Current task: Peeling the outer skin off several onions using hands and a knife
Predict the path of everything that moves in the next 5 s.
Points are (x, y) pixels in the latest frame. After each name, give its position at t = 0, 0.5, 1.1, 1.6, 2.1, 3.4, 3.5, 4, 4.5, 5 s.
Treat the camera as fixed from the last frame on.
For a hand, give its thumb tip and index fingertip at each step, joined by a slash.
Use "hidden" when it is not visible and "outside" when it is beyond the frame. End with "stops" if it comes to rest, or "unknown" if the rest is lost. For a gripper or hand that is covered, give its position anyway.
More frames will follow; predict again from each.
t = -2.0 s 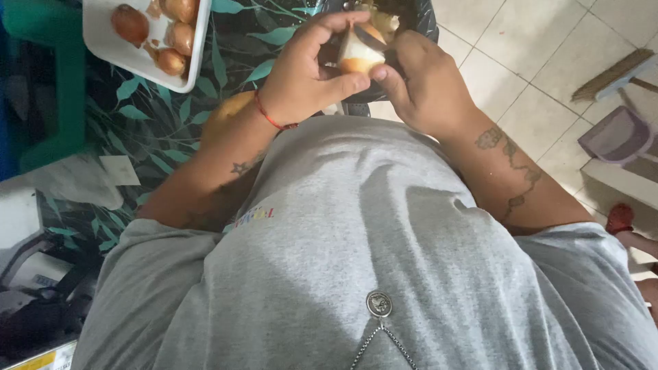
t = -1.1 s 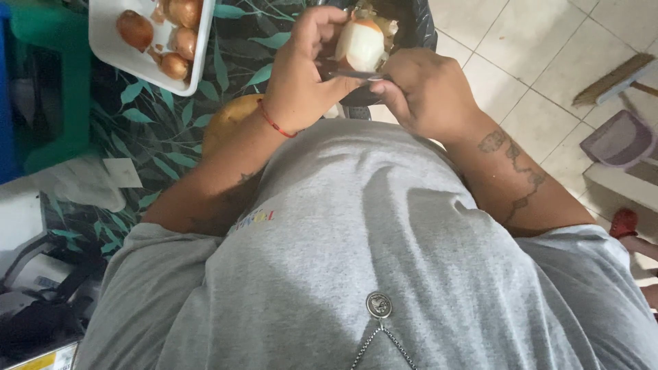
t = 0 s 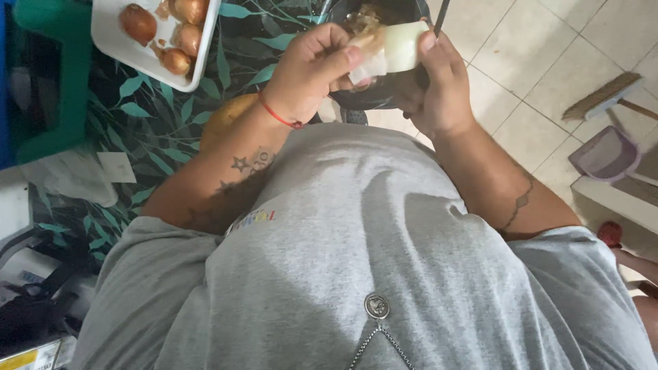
pale peeled onion: (401, 47) (396, 53) (388, 60) (383, 68) (385, 60) (393, 67) (401, 66) (427, 70) (478, 68) (444, 73)
small kitchen knife: (441, 17) (438, 19) (423, 25) (412, 30) (422, 34) (433, 24) (436, 24) (456, 28) (507, 32) (460, 70)
piece of onion skin: (366, 57) (356, 57) hidden hidden (346, 72) (363, 74) (370, 79) (388, 85) (384, 78) (401, 72)
left hand: (360, 54)/(345, 59) (375, 66)/(361, 61) (360, 78)/(369, 49) (361, 85)/(374, 46) (367, 86)/(355, 51) (394, 83)/(360, 86) (382, 83)/(370, 86) (391, 92)/(380, 92) (393, 91)/(372, 86) (423, 99)/(418, 61)
right hand: (428, 34)/(407, 52) (415, 50)/(406, 37) (386, 85)/(401, 47) (371, 90)/(395, 57) (386, 81)/(398, 47) (385, 83)/(404, 65) (405, 69)/(404, 56) (439, 65)/(414, 76) (515, 62)/(452, 63) (429, 84)/(448, 61)

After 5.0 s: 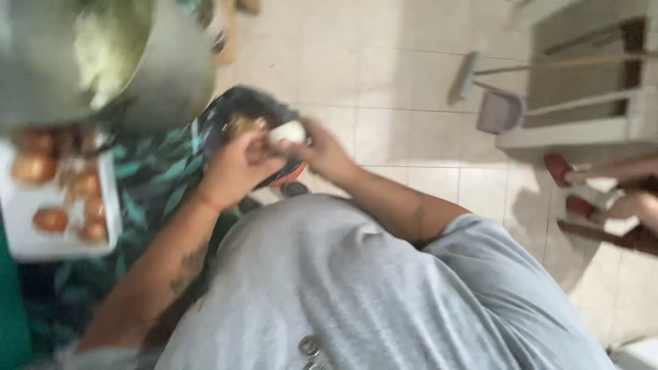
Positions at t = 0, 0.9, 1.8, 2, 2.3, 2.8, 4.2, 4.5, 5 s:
pale peeled onion: (288, 135) (150, 277) (151, 281) (151, 277) (151, 276) (156, 272) (167, 295) (169, 288) (169, 289)
small kitchen knife: (295, 128) (304, 165) (151, 286) (170, 262) (165, 268) (162, 273) hidden hidden hidden
left hand: (282, 159)/(268, 136) (149, 281)/(147, 271) (168, 280)/(133, 280) (172, 280)/(134, 274) (165, 281)/(140, 278) (173, 276)/(142, 275) (164, 304)/(161, 294) (165, 301)/(165, 279) (165, 298)/(168, 281)
right hand: (279, 147)/(288, 125) (320, 173)/(300, 169) (177, 298)/(176, 280) (209, 272)/(210, 267) (202, 274)/(198, 268) (188, 287)/(183, 276) (203, 291)/(196, 283) (186, 298)/(192, 289) (199, 289)/(194, 284)

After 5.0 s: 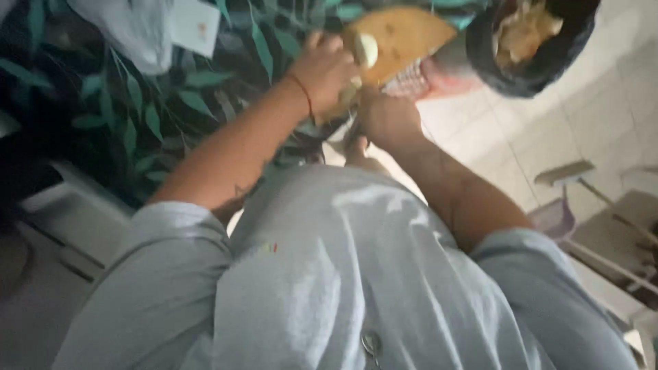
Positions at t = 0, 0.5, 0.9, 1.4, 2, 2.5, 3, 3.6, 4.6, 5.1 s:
pale peeled onion: (354, 82) (346, 91) (346, 91) (347, 94) (349, 83) (347, 84) (346, 83) (348, 82) (351, 79) (359, 41)
small kitchen knife: hidden hidden hidden hidden hidden (356, 91) (353, 81) (352, 83) (386, 77) (513, 115)
left hand: (343, 85)/(360, 75) (342, 94)/(351, 77) (340, 91)/(351, 76) (338, 89)/(350, 89) (355, 97)/(342, 75) (348, 98)/(340, 83) (342, 98)/(336, 80) (340, 97)/(335, 85) (367, 96)/(342, 58) (376, 49)/(361, 35)
right hand: (370, 112)/(371, 103) (369, 116)/(363, 100) (377, 118)/(366, 101) (368, 116)/(353, 106) (392, 120)/(398, 120) (369, 122)/(376, 115) (376, 123)/(374, 121) (372, 120)/(372, 117) (406, 121)/(404, 122) (511, 143)/(503, 159)

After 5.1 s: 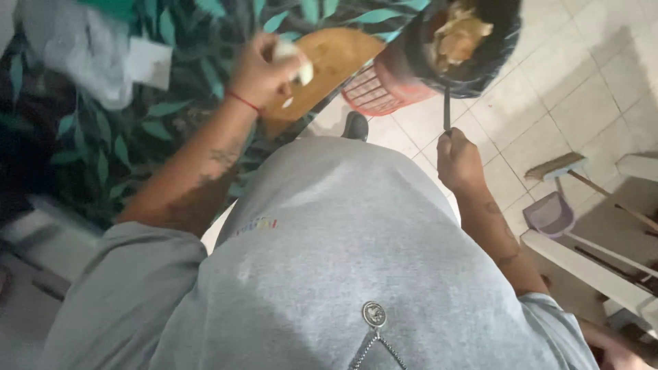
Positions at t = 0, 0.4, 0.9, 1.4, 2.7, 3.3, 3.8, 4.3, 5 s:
small kitchen knife: (447, 109) (499, 66) (462, 59) (324, 85) hidden hidden hidden (352, 66) (339, 74)
peeled onion half: (305, 72) (305, 72) (290, 79) (316, 72) (315, 74) (316, 76) (316, 81) (319, 63) (320, 60)
right hand: (448, 136)/(446, 152) (497, 96)/(491, 107) (464, 77)/(466, 79) (354, 94)/(360, 101) (346, 87)/(352, 88) (349, 84)/(337, 79) (348, 86)/(342, 79) (378, 95)/(377, 99) (345, 94)/(354, 84)

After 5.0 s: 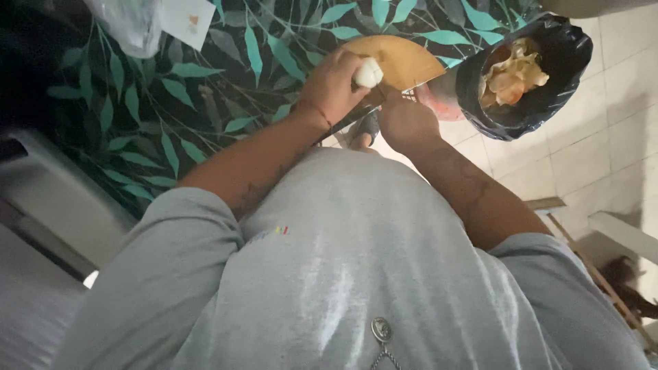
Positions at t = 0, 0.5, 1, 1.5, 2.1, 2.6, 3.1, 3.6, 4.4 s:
small kitchen knife: (381, 89) (397, 91) (414, 93) (430, 95) (535, 149) (579, 178) (611, 196) (609, 192) hidden
large golden onion: hidden hidden hidden hidden hidden hidden outside outside (633, 116)
left hand: (366, 91)/(359, 68) (365, 89)/(358, 73) (367, 92)/(356, 76) (385, 86)/(375, 52) outside outside outside outside outside/(657, 102)
right hand: (382, 113)/(393, 104) (388, 118)/(388, 121) (379, 115)/(378, 98) (438, 139)/(437, 140) (528, 177)/(520, 176) (570, 199)/(552, 204) (595, 211)/(575, 223) (591, 206)/(573, 212) outside

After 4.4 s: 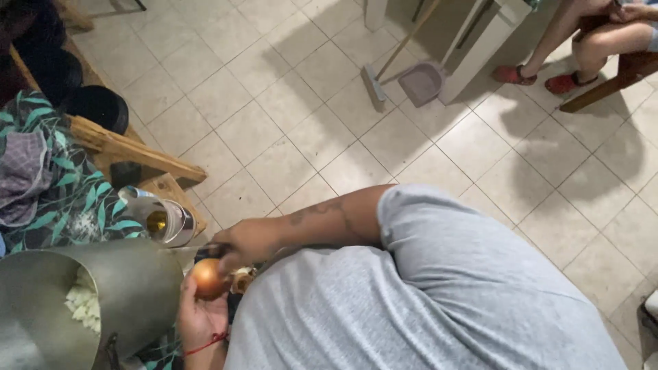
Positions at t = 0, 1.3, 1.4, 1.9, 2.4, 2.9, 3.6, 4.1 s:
small kitchen knife: hidden hidden (217, 263) (217, 249) (209, 249) (184, 272) (157, 292) (159, 314)
large golden onion: (209, 277) (229, 279) (234, 277) (231, 269) (221, 269) (203, 287) (184, 308) (167, 344)
left hand: (191, 279)/(197, 267) (217, 286)/(215, 280) (227, 276)/(223, 268) (227, 281)/(233, 279) (215, 291)/(218, 274) (215, 288)/(208, 278) (167, 327)/(175, 296) (133, 349)/(171, 320)
right hand: (222, 272)/(218, 256) (228, 298)/(226, 274) (231, 290)/(228, 272) (231, 269)/(234, 261) (220, 266)/(229, 258) (196, 296)/(208, 283) (184, 306)/(192, 294) (176, 327)/(194, 309)

